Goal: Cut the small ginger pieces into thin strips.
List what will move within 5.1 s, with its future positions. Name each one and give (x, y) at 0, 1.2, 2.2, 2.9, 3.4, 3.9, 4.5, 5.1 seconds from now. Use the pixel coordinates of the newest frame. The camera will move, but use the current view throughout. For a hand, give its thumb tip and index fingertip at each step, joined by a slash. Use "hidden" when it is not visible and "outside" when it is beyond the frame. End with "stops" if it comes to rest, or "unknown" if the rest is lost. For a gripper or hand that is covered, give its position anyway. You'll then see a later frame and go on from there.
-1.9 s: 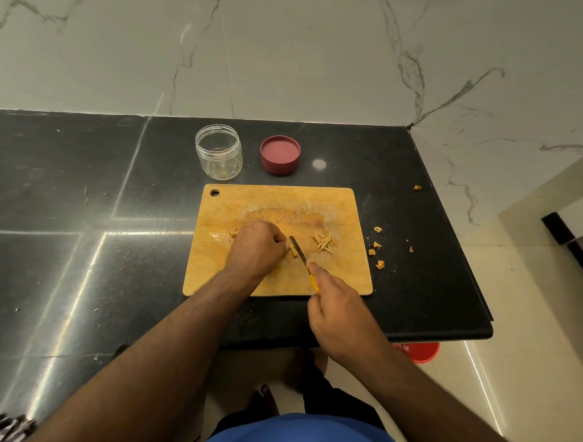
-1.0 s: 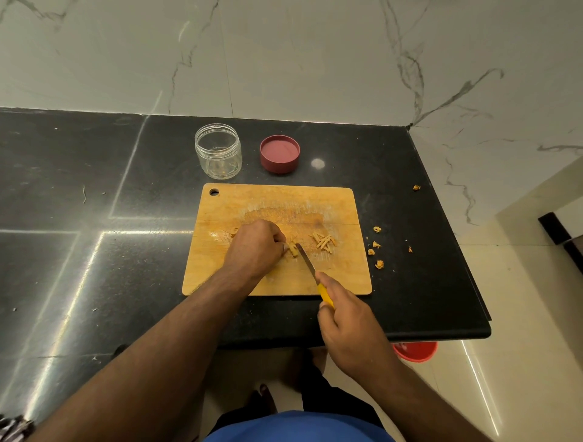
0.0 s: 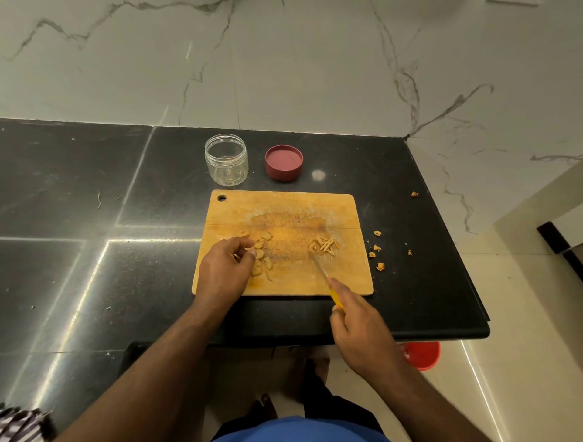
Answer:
yellow-handled knife: (328, 281) (325, 272) (324, 274) (331, 274) (334, 274) (328, 271) (314, 267) (328, 268)
ginger slice: (257, 270) (257, 270) (245, 254) (274, 245) (296, 249) (299, 252) stops
left hand: (251, 247)/(251, 240) (248, 254)/(247, 254) (255, 250)/(252, 245) (276, 241)/(283, 235) (293, 245)/(292, 230) (299, 248)/(296, 238) (297, 248)/(294, 242) (297, 250)/(295, 243)
right hand: (335, 302)/(331, 268) (332, 295)/(327, 263) (332, 298)/(327, 266) (338, 297)/(333, 265) (342, 295)/(336, 264) (335, 292)/(329, 260) (317, 289)/(313, 257) (330, 295)/(327, 259)

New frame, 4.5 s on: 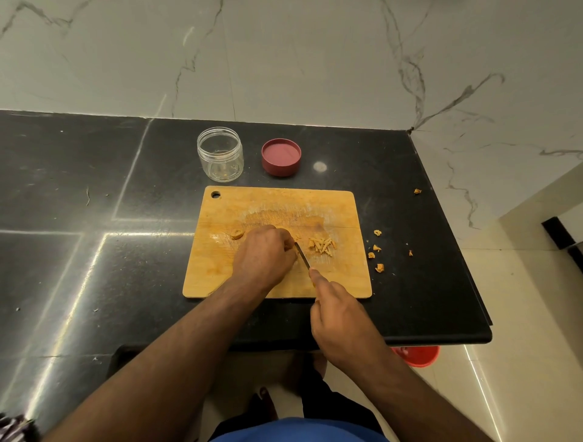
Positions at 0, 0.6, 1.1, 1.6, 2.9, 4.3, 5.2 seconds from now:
yellow-handled knife: (310, 270) (324, 272) (310, 271) (312, 277) (311, 280) (318, 281) (308, 280)
right hand: (312, 293)/(309, 259) (326, 300)/(323, 262) (313, 291)/(310, 257) (317, 301)/(311, 266) (315, 304)/(312, 267) (320, 302)/(318, 264) (310, 305)/(307, 268)

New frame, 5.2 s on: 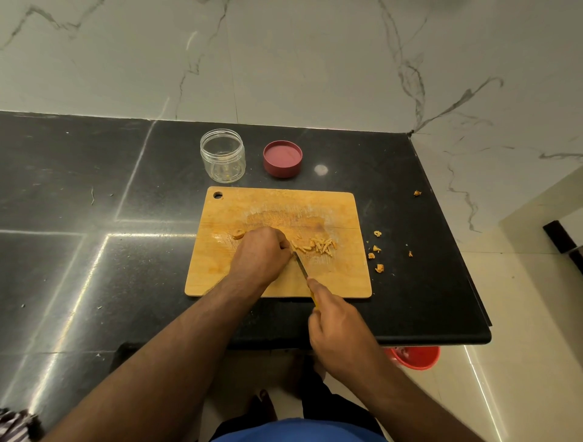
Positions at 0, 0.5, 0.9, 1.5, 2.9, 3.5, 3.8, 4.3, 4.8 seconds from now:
yellow-handled knife: (308, 279) (311, 271) (301, 265) (312, 276) (301, 269) (310, 283) (320, 275) (328, 294) (323, 276)
left hand: (287, 249)/(289, 250) (283, 248)/(285, 242) (284, 247)/(287, 247) (283, 249)/(285, 244) (283, 249)/(284, 247) (281, 248)/(284, 248) (273, 244)/(281, 234) (252, 241)/(258, 233) (241, 239)/(244, 232)
right hand: (310, 303)/(307, 267) (314, 292)/(311, 256) (304, 286)/(300, 253) (316, 298)/(312, 261) (304, 290)/(299, 256) (317, 305)/(312, 269) (324, 296)/(318, 262) (346, 312)/(328, 287) (330, 296)/(319, 267)

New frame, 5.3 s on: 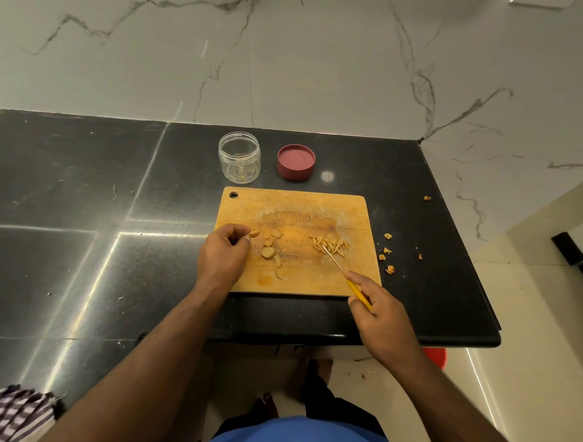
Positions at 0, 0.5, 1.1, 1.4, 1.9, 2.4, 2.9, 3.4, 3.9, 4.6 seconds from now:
yellow-handled knife: (346, 277) (326, 277) (328, 274) (332, 274) (330, 273) (328, 269) (320, 267) (317, 267) (326, 268) (316, 268)
round ginger slice: (268, 252) (269, 251) (285, 246) (294, 248) (294, 247) (300, 251) stops
left hand: (247, 234)/(250, 229) (272, 250)/(264, 246) (283, 241)/(291, 235) (290, 243)/(292, 225) (285, 245)/(285, 235) (299, 247)/(294, 238) (298, 248)/(296, 240) (299, 248)/(297, 244) (297, 248)/(293, 238) (298, 248)/(296, 243)
right hand: (350, 298)/(342, 270) (332, 296)/(323, 268) (333, 291)/(328, 264) (338, 294)/(332, 266) (335, 291)/(330, 264) (334, 287)/(328, 257) (326, 283)/(322, 254) (323, 288)/(317, 257) (332, 285)/(327, 255) (320, 289)/(315, 257)

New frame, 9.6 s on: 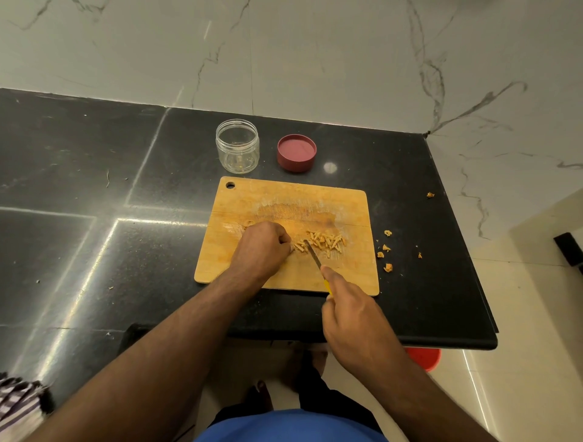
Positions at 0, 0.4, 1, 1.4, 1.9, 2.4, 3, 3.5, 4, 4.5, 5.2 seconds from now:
yellow-handled knife: (321, 268) (307, 262) (317, 275) (305, 264) (314, 282) (310, 272) (328, 267) (330, 260) (325, 261) (315, 268) (320, 270)
left hand: (288, 242)/(288, 241) (286, 242)/(289, 244) (286, 243)/(288, 244) (286, 242)/(288, 244) (283, 242)/(287, 242) (270, 236)/(271, 230) (294, 244)/(309, 221) (297, 238)/(308, 213) (250, 226)/(254, 219) (260, 251)/(261, 251) (268, 246)/(270, 240)
right hand: (323, 290)/(320, 253) (311, 280)/(305, 254) (320, 295)/(315, 267) (310, 283)/(304, 257) (318, 301)/(311, 274) (315, 292)/(308, 266) (337, 287)/(330, 264) (337, 279)/(333, 255) (331, 283)/(327, 258) (318, 287)/(315, 265) (326, 287)/(321, 267)

